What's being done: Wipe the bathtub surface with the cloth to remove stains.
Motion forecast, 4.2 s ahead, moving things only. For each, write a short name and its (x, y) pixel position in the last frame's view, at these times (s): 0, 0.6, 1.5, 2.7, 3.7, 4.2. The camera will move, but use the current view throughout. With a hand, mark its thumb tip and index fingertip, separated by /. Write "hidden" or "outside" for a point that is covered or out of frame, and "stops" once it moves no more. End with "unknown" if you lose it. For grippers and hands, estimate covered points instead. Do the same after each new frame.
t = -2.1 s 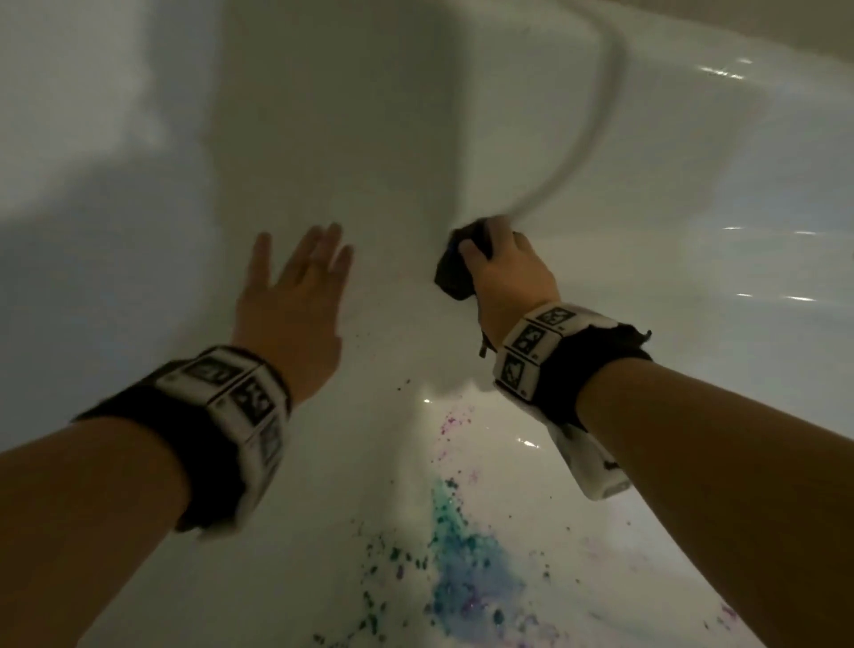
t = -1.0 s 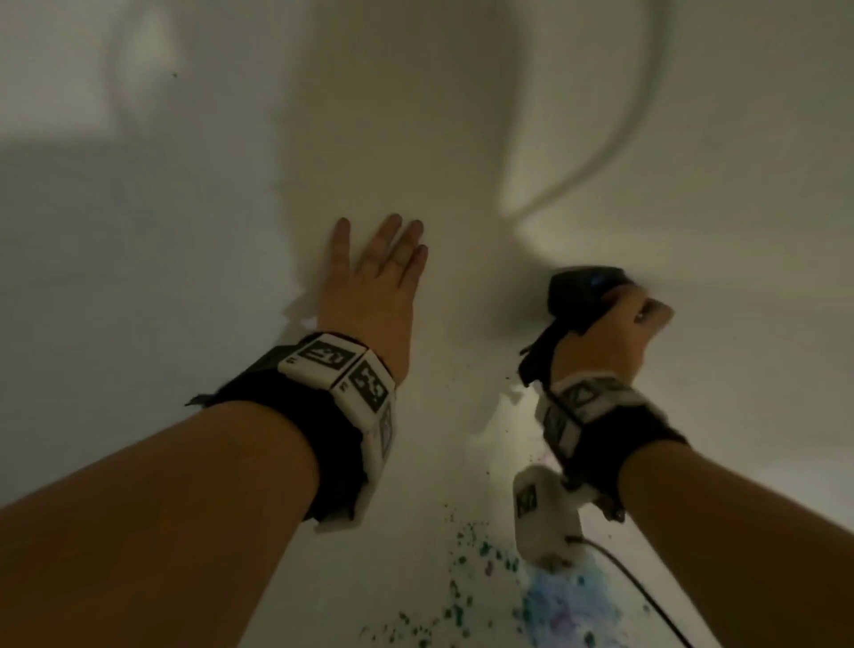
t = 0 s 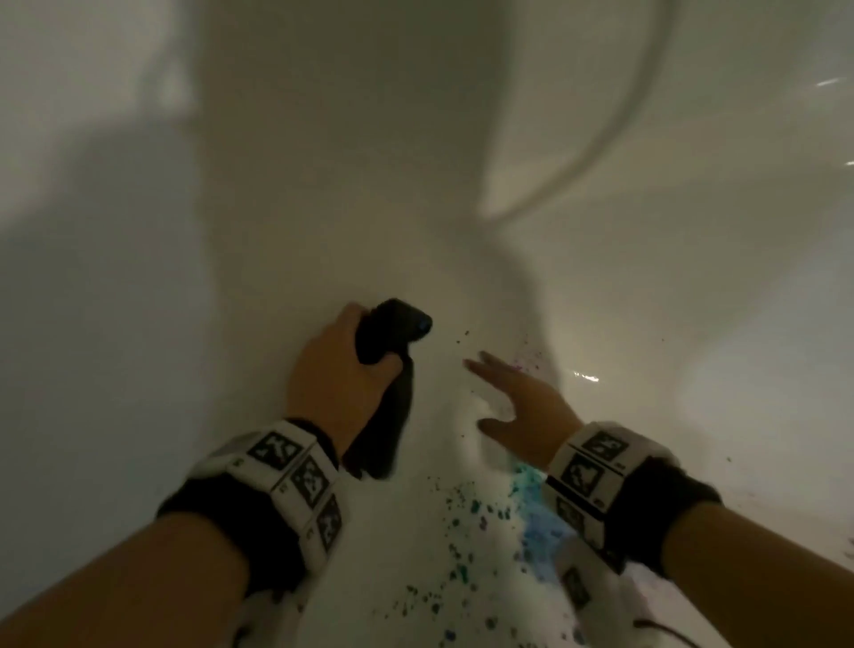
dark cleaning cloth: (388, 361) (402, 287) (475, 385) (353, 390) (430, 577) (345, 559)
left hand: (392, 344)/(383, 324) (397, 329)/(398, 322) (458, 394)/(485, 359) (344, 423)/(364, 398) (412, 598)/(428, 522) (328, 573)/(372, 510)
right hand: (470, 421)/(460, 348) (574, 504)/(555, 400) (572, 495)/(551, 404) (571, 495)/(551, 401) (601, 575)/(621, 479) outside/(590, 525)

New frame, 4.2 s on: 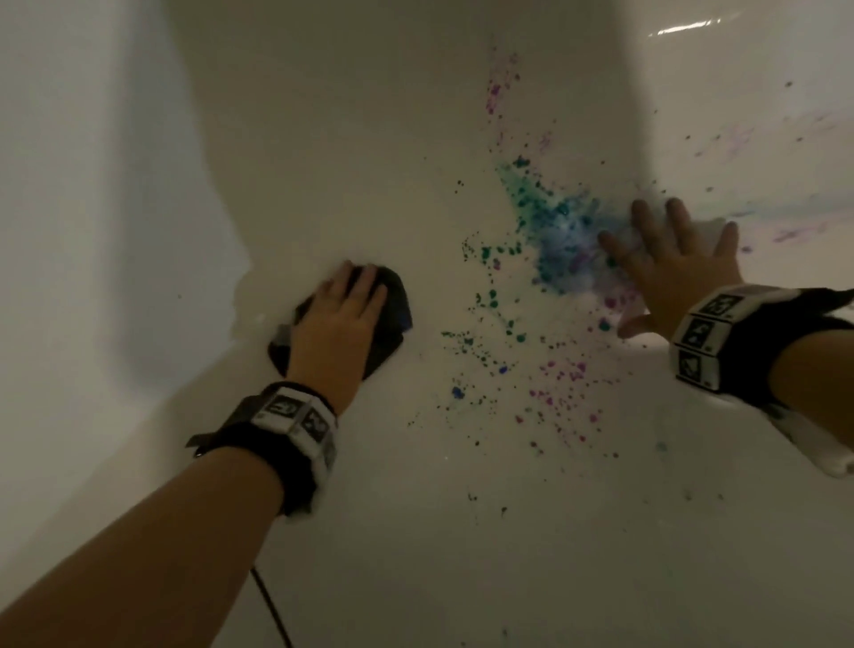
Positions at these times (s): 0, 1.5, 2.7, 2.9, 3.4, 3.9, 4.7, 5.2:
dark cleaning cloth: (367, 318) (422, 590) outside outside hidden hidden hidden hidden
left hand: (357, 331)/(376, 277) (416, 575)/(417, 547) (814, 536)/(800, 498) outside unknown
right hand: (609, 336)/(605, 228) (613, 501)/(599, 443) (780, 604)/(690, 392) outside unknown

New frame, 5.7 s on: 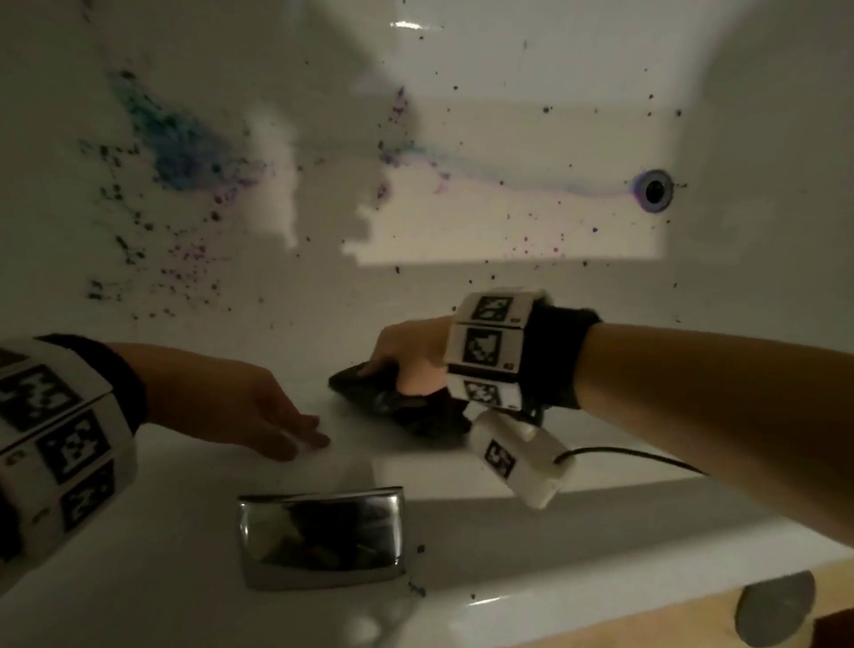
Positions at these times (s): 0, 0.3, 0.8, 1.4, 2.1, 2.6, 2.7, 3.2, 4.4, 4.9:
dark cleaning cloth: (398, 402) (520, 390) (286, 350) (394, 421) (253, 435) (10, 381) (56, 355) (143, 390) (22, 379) (256, 265)
left hand: (305, 456)/(341, 442) (275, 452)/(313, 442) (290, 286)/(300, 331) (369, 421)/(397, 406) (198, 426)/(295, 397) (10, 420)/(47, 373) (26, 385)/(118, 325) (136, 392)/(166, 379) (72, 360)/(27, 379) (263, 238)/(253, 206)
right hand: (377, 389)/(376, 389) (499, 378)/(495, 374) (302, 332)/(260, 310) (448, 387)/(395, 364) (407, 365)/(356, 349) (421, 355)/(375, 340) (422, 350)/(376, 334) (430, 334)/(387, 321) (431, 327)/(393, 311) (274, 247)/(290, 211)

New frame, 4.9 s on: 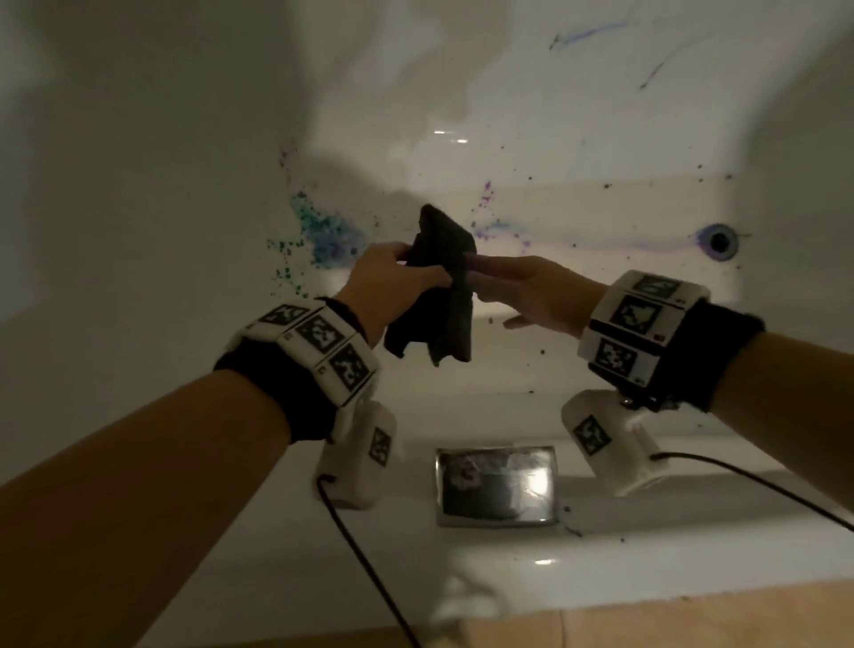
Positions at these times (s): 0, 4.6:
dark cleaning cloth: (438, 291) (476, 344)
left hand: (449, 271)/(431, 256) (277, 439)/(310, 417)
right hand: (460, 274)/(456, 257) (429, 348)/(474, 364)

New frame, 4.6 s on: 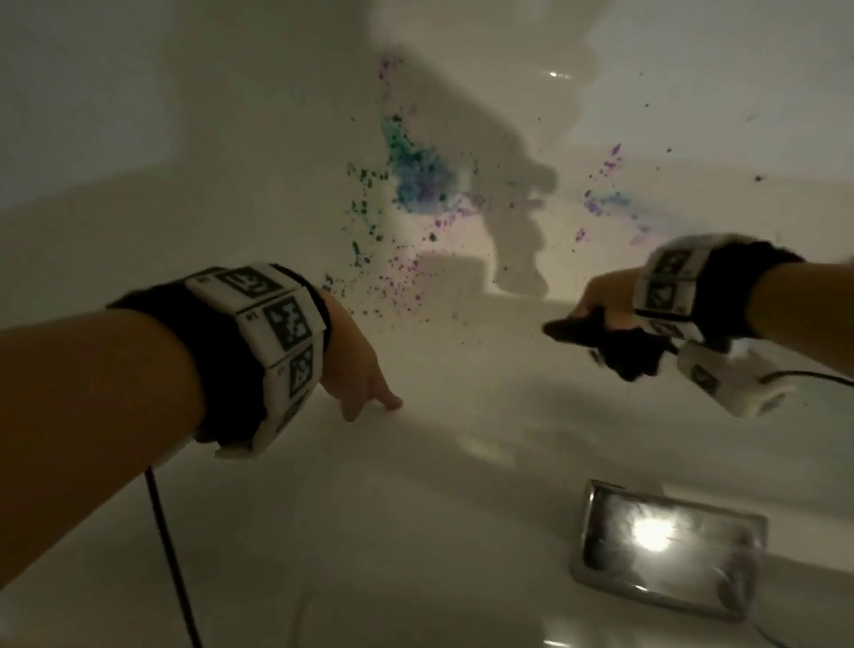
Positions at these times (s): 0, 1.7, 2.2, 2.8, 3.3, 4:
dark cleaning cloth: (611, 342) (311, 286) (251, 338) (309, 264) (355, 212) (387, 37)
left hand: (356, 408)/(388, 386) (179, 289)/(208, 286) (192, 275)/(201, 281) (262, 247)/(256, 257) (347, 184)/(346, 204) (373, 39)/(368, 7)
right hand: (547, 334)/(599, 366) (283, 273)/(299, 297) (296, 364)/(243, 343) (322, 276)/(298, 238) (378, 201)/(353, 174) (512, 198)/(528, 109)

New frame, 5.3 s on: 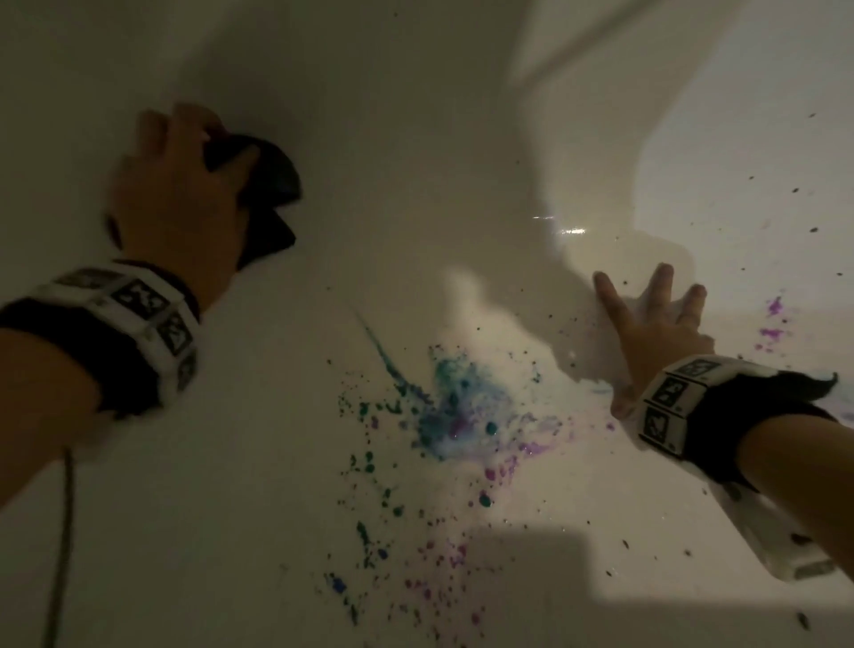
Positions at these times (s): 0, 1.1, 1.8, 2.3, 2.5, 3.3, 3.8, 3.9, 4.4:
dark cleaning cloth: (251, 198) (367, 321) (307, 343) (372, 399) (339, 371) (350, 323) (300, 321) (259, 275) (445, 455)
left hand: (253, 168)/(221, 142) (354, 336)/(359, 282) (291, 359)/(288, 300) (358, 393)/(367, 345) (318, 345)/(313, 340) (338, 348)/(351, 315) (270, 322)/(278, 267) (239, 306)/(231, 235) (415, 479)/(434, 409)
right hand: (618, 408)/(599, 273) (550, 452)/(579, 320) stops

